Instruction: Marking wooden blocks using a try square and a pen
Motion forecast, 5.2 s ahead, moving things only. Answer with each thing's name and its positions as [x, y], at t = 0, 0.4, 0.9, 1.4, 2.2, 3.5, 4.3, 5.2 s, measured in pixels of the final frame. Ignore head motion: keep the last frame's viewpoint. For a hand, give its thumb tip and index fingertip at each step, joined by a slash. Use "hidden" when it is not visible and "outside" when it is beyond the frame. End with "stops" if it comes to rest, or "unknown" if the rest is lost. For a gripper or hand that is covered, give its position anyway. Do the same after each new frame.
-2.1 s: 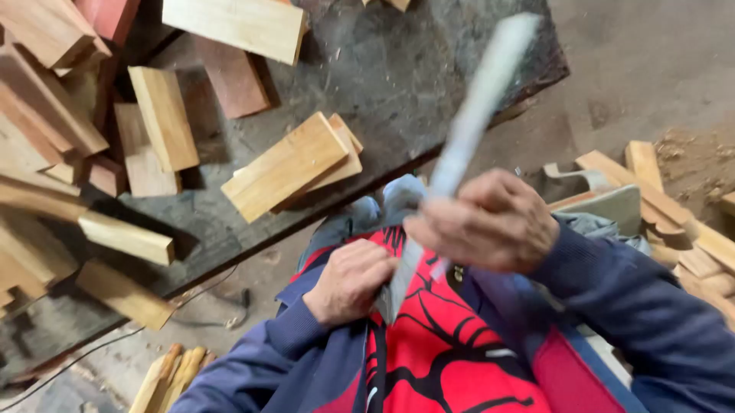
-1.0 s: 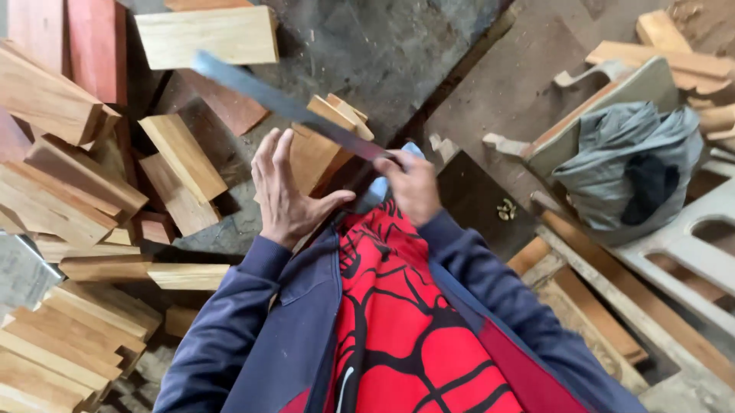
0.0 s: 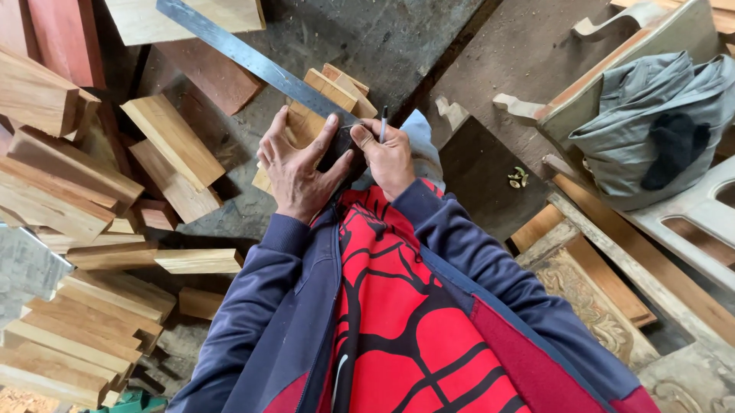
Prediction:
metal try square with black handle: [281, 80] [280, 80] [281, 81] [279, 81] [284, 87] [282, 84] outside outside
pen: [384, 124] [383, 125] [383, 127] [382, 125] [384, 96] [371, 127] outside outside
light wooden block: [304, 128] [306, 128] [307, 129] [308, 128] [287, 142] [284, 151] [235, 149] [313, 141]
left hand: [351, 153]/[335, 121] [351, 154]/[335, 120] [352, 155]/[335, 122] [353, 154]/[334, 123] [346, 154]/[328, 125] [337, 153]/[325, 122] [272, 153]/[218, 161] [308, 167]/[273, 122]
right hand: [353, 126]/[349, 125] [347, 128]/[345, 127] [350, 128]/[347, 128] [351, 128]/[346, 127] [348, 88]/[349, 83] [352, 134]/[356, 134] outside [556, 10]/outside

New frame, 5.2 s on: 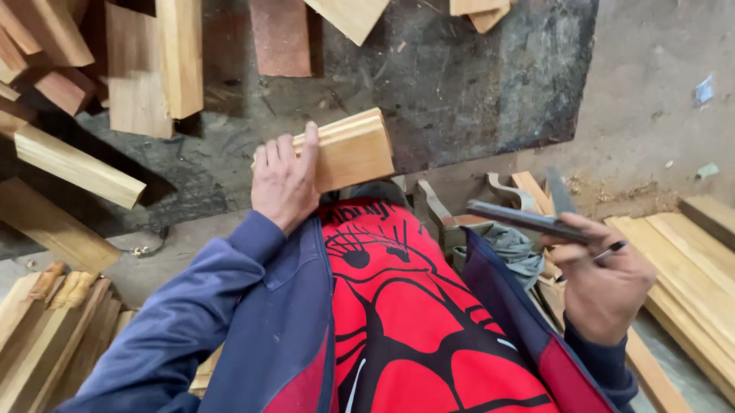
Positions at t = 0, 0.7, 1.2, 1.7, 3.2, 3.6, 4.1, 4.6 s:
metal try square with black handle: [546, 218] [352, 160] [353, 145] [356, 143] [356, 130] [356, 130] [361, 135] [499, 161]
pen: [606, 251] [392, 165] [403, 173] [401, 170] [394, 150] [391, 153] [412, 195] [496, 244]
light wooden block: [327, 161] [294, 136] [306, 131] [314, 127] [320, 128] [320, 131] [329, 133] [314, 146]
left hand: [305, 176]/[311, 124] [319, 164]/[325, 160] [308, 113]/[311, 104] [312, 113]/[314, 101] [318, 114]/[318, 103] [319, 116]/[317, 103] [321, 114]/[320, 103] [363, 193]/[340, 125]
right hand: [553, 238]/[567, 217] [360, 162]/[366, 156] [377, 164]/[380, 167] [379, 164]/[380, 168] [373, 135]/[380, 135] [374, 139]/[377, 137] [396, 182]/[395, 179] [467, 217]/[458, 200]

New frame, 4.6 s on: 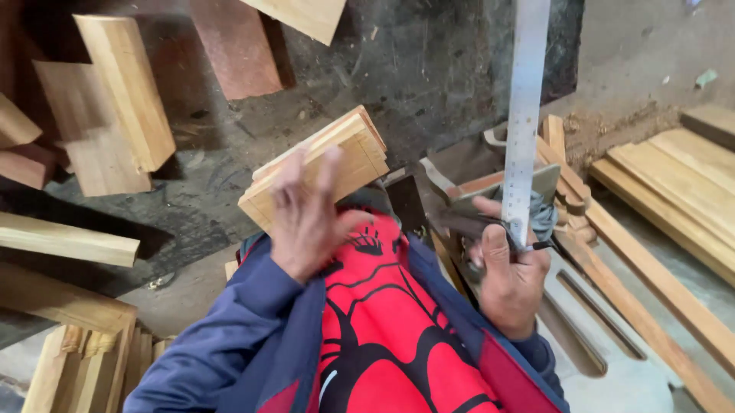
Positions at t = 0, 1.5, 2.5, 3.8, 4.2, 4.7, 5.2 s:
metal try square with black handle: [520, 155] [336, 114] [335, 107] [438, 130] [632, 118] [600, 149] [511, 270]
pen: [533, 247] [400, 192] [482, 203] [473, 218] [627, 202] [631, 237] [554, 329]
light wooden block: [314, 178] [313, 167] [313, 163] [322, 178] [298, 183] [317, 186] [354, 237]
left hand: [374, 211]/[337, 152] [355, 201]/[367, 180] [355, 200]/[364, 181] [346, 213]/[336, 149] [279, 193]/[279, 196] [264, 201]/[324, 220] [432, 301]/[453, 290]
right hand: [496, 223]/[481, 203] [378, 196]/[374, 194] [478, 171]/[442, 161] [449, 199]/[437, 197] [600, 162]/[596, 136] [592, 199]/[583, 218] [535, 335]/[501, 304]

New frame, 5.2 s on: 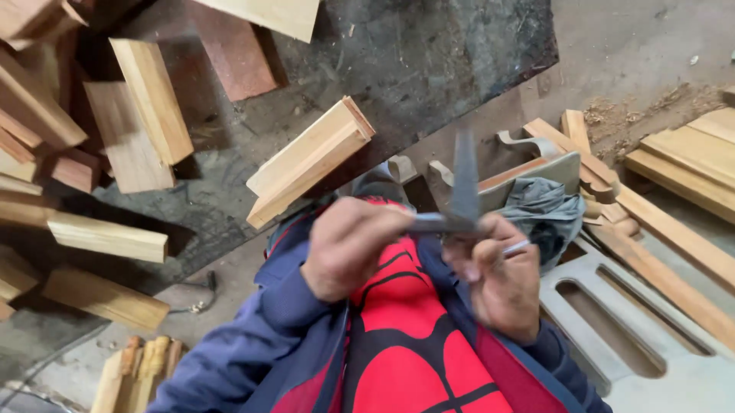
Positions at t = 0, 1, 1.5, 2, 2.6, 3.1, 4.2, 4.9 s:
metal try square with black handle: [462, 195] [362, 175] [362, 175] [363, 176] [362, 175] [362, 175] [454, 183] [521, 158]
pen: [512, 249] [376, 126] [375, 127] [375, 128] [420, 156] [406, 178] hidden [539, 167]
light wooden block: [310, 172] [322, 160] [321, 160] [322, 160] [324, 158] [317, 156] [279, 176] [313, 182]
left hand: [389, 230]/[409, 220] [301, 158]/[302, 157] [301, 157]/[302, 157] [302, 158]/[302, 157] [306, 159]/[303, 157] [306, 157]/[303, 151] [407, 274]/[410, 236] [311, 226]/[300, 168]
right hand: [488, 251]/[467, 238] [375, 136]/[353, 126] [375, 136]/[353, 126] [376, 139]/[352, 126] [398, 132]/[395, 138] [384, 174]/[382, 171] [440, 240]/[430, 215] [505, 163]/[496, 156]

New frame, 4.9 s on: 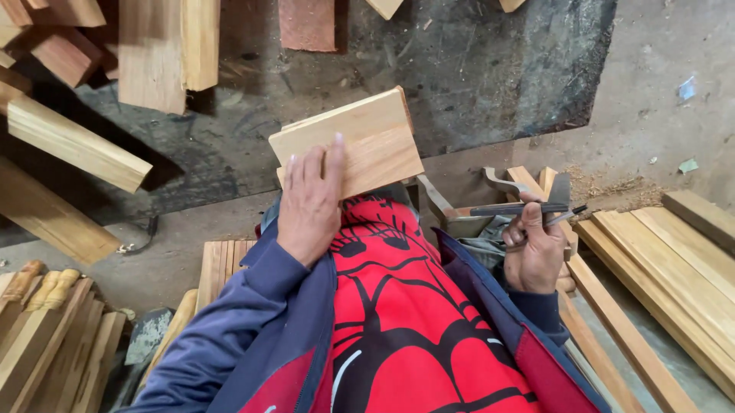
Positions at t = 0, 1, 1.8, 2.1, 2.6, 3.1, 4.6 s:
metal try square with black handle: [549, 203] [582, 144] [408, 109] [396, 113] [406, 100] stops
pen: [563, 217] [592, 225] [446, 173] [461, 143] [451, 129] [450, 122] [443, 118]
light wooden block: [350, 161] [360, 137] [343, 108] [355, 111] [364, 111] stops
left hand: [325, 203]/[341, 141] [346, 158]/[307, 87] [381, 120]/[384, 108] [352, 73]/[355, 71] [363, 77]/[368, 71] stops
right hand: [533, 203]/[524, 194] [547, 214]/[548, 192] [421, 164]/[399, 170] [433, 125]/[440, 108] [430, 110]/[427, 104] [432, 105]/[427, 99] [421, 102]/[428, 99]

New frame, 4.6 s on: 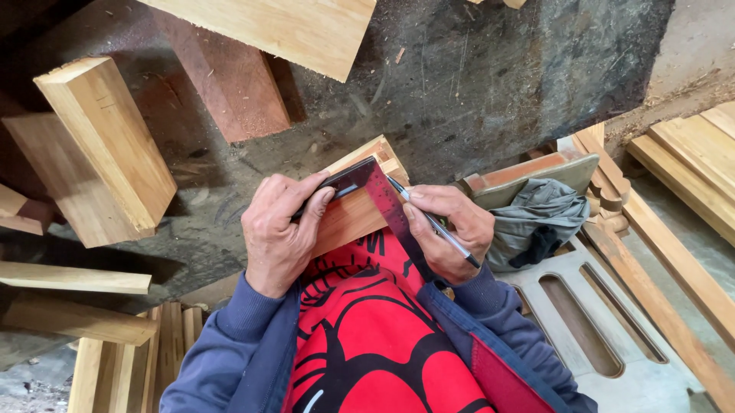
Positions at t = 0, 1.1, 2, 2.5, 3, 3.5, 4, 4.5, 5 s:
metal try square with black handle: [386, 201] [387, 203] [385, 205] [388, 210] [612, 311] [635, 185] [347, 205] [320, 202] [330, 216]
pen: [434, 223] [451, 255] [427, 226] [488, 260] [632, 388] [676, 277] [511, 229] [401, 197] [420, 230]
light wooden block: [340, 212] [345, 214] [342, 215] [346, 219] [345, 255] [321, 203] [315, 217] [351, 248] [345, 238]
left hand: [326, 189]/[328, 173] [328, 189]/[328, 174] [328, 190]/[327, 176] [329, 192]/[328, 179] [438, 276]/[395, 189] [297, 267]/[298, 252] [317, 282]/[307, 303] [395, 264]/[379, 240] [385, 253]/[375, 233]
right hand: [404, 203]/[411, 199] [420, 228]/[424, 231] [398, 206]/[402, 200] [482, 229]/[453, 221] [581, 362]/[569, 342] [631, 247]/[632, 240] [417, 236]/[415, 227] [362, 213]/[361, 206] [386, 238]/[389, 249]

